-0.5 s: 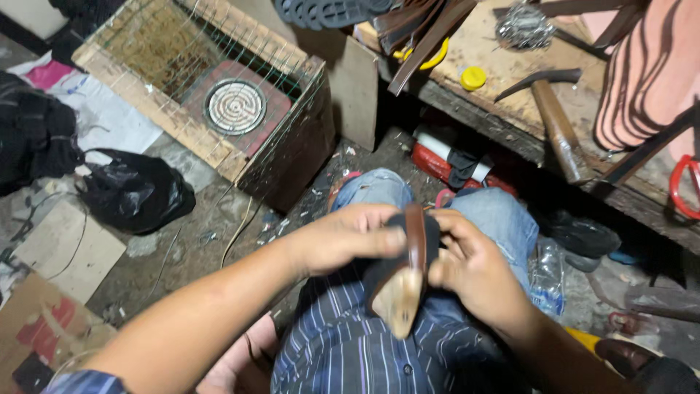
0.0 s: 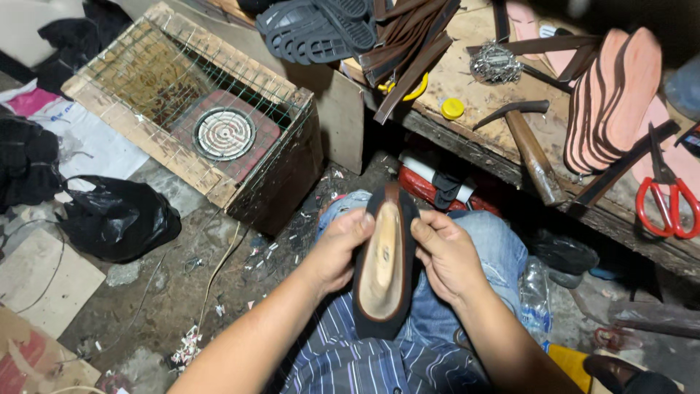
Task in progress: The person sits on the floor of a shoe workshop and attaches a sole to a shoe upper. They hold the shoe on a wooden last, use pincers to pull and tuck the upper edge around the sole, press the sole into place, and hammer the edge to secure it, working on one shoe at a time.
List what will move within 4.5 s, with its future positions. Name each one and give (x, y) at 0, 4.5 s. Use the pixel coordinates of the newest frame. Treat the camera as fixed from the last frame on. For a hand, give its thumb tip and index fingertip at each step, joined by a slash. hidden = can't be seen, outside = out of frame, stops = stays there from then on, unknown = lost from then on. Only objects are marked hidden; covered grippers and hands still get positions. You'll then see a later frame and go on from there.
black shoe on wooden last: (384, 263) (189, 116)
left hand: (368, 216)/(393, 217) (203, 146)/(181, 139)
right hand: (418, 225)/(412, 219) (456, 289)/(473, 262)

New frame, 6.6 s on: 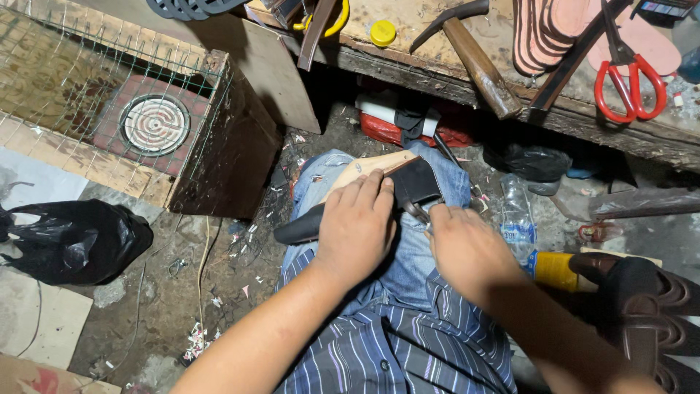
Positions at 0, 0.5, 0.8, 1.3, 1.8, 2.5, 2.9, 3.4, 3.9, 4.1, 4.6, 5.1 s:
black shoe on wooden last: (359, 197) (365, 184) (376, 178) (377, 169) (395, 151) (360, 174) (363, 178) (362, 166) (374, 171) stops
metal lasting pincers: (422, 217) (413, 207) (409, 200) (401, 185) (480, 221) (371, 224) (363, 229) (358, 219) (389, 210) (393, 207) (391, 219) (398, 198)
left hand: (390, 218)/(387, 179) (385, 197)/(380, 162) (395, 182)/(382, 163) (390, 182)/(380, 153) (411, 138)/(417, 63) (316, 214)/(324, 179) (317, 214)/(326, 183) (317, 212)/(313, 166) (349, 201)/(354, 159) (353, 207)/(354, 161) (353, 210)/(354, 165) (363, 197)/(357, 151)
right hand: (435, 237)/(444, 225) (432, 223)/(433, 217) (432, 218)/(432, 213) (403, 205)/(417, 191) (451, 240)/(451, 204) (363, 247)/(356, 234) (360, 249)/(370, 231) (363, 236)/(374, 224) (407, 225)/(405, 208) (410, 224)/(412, 200) (400, 236)/(411, 227) (414, 218)/(416, 200)

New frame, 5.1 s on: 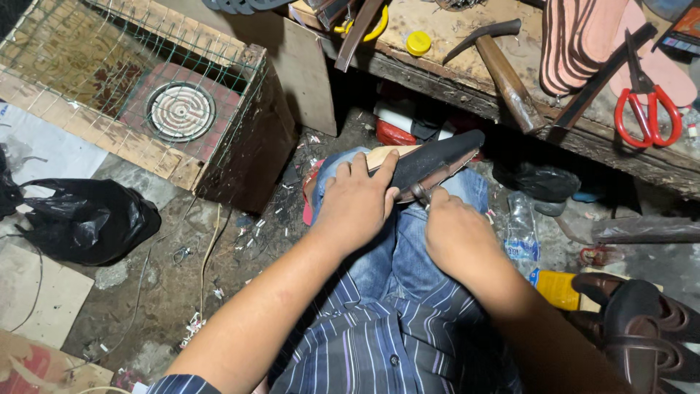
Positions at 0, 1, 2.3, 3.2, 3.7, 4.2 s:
black shoe on wooden last: (407, 171) (411, 167) (415, 173) (418, 169) (422, 173) (425, 167)
metal lasting pincers: (424, 200) (421, 201) (433, 202) (440, 198) (446, 206) (460, 195)
left hand: (394, 195)/(393, 151) (407, 189)/(400, 143) (410, 197)/(422, 146) (416, 195)/(413, 140) (417, 197)/(417, 146) (427, 186)/(414, 145)
right hand: (439, 220)/(441, 203) (440, 224)/(443, 214) (451, 223)/(455, 195) (463, 220)/(465, 195) (453, 225)/(464, 205) (455, 210)/(474, 197)

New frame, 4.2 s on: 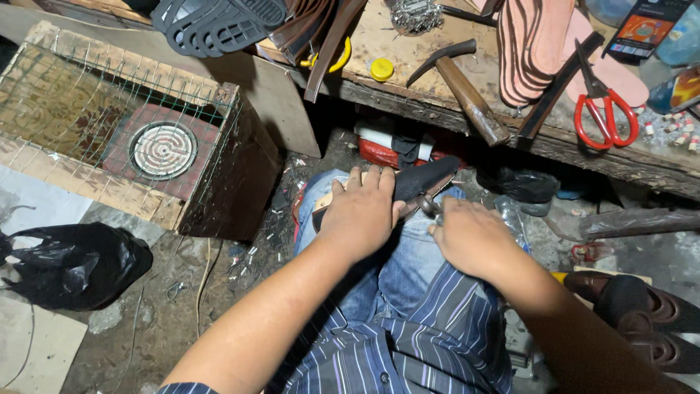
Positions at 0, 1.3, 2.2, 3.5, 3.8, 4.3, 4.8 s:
metal lasting pincers: (434, 213) (442, 244) (433, 219) (440, 208) (440, 206) (450, 234) (445, 215)
left hand: (400, 209)/(384, 170) (407, 210)/(397, 172) (411, 212)/(401, 170) (416, 205)/(400, 171) (418, 196)/(401, 169) (413, 203)/(398, 174) (420, 198)/(400, 177)
right hand: (431, 229)/(449, 214) (432, 245)/(419, 237) (455, 236)/(458, 223) (458, 227)/(454, 213) (445, 229)/(446, 212) (437, 238)/(429, 233) (441, 235)/(447, 230)

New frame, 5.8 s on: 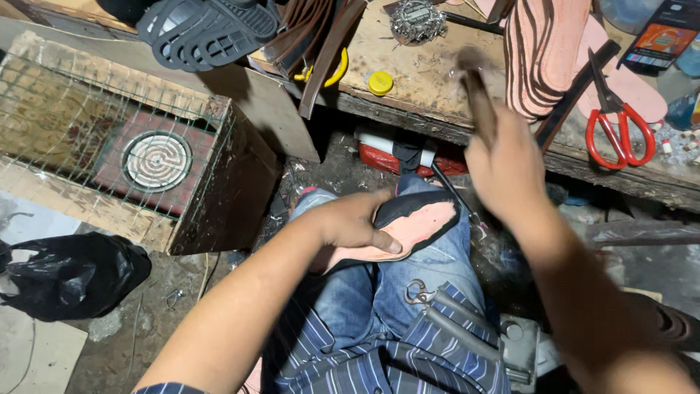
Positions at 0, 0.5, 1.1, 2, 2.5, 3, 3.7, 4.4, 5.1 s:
black shoe on wooden last: (388, 230) (393, 232) (378, 229) (376, 224) (387, 234) (379, 242) (366, 233) (370, 227) (406, 216)
wooden-handled cobbler's hammer: (479, 104) (459, 236) (450, 228) (409, 236) (494, 218) (475, 231) (461, 249) (473, 99) (477, 103)
left hand: (395, 250)/(397, 204) (403, 248)/(413, 209) (354, 245)/(357, 212) (352, 242)/(354, 210) (350, 264)/(348, 219) (352, 276)/(353, 220) (335, 269)/(353, 216) (338, 261)/(329, 204) (389, 268)/(415, 223)
right hand: (475, 150)/(487, 124) (467, 262)/(480, 257) (451, 271)/(459, 255) (411, 261)/(424, 246) (483, 254)/(500, 242) (470, 263)/(472, 225) (466, 284)/(467, 253) (483, 139)/(476, 97) (412, 166)/(410, 185)

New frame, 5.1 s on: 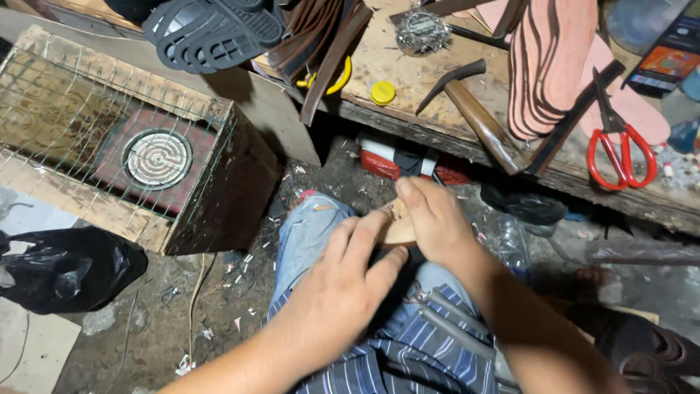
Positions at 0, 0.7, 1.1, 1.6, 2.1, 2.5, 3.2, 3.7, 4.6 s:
black shoe on wooden last: (396, 235) (386, 228) (349, 248) (322, 230) (334, 301) (324, 264) (319, 243) (321, 229) (335, 238)
left hand: (374, 289)/(402, 245) (342, 264)/(351, 218) (323, 222)/(367, 223) (288, 211)/(337, 208) (319, 243)/(372, 248) (276, 241)/(306, 239) (323, 240)/(285, 213) (327, 229)/(293, 201) (325, 253)/(292, 233)
right hand: (405, 183)/(403, 201) (408, 190)/(396, 202) (369, 257)/(371, 250) (475, 356)/(475, 326) (389, 299)/(380, 254) (358, 263)/(352, 239) (338, 232)/(341, 228) (339, 229)/(344, 224) (448, 373)/(453, 327)

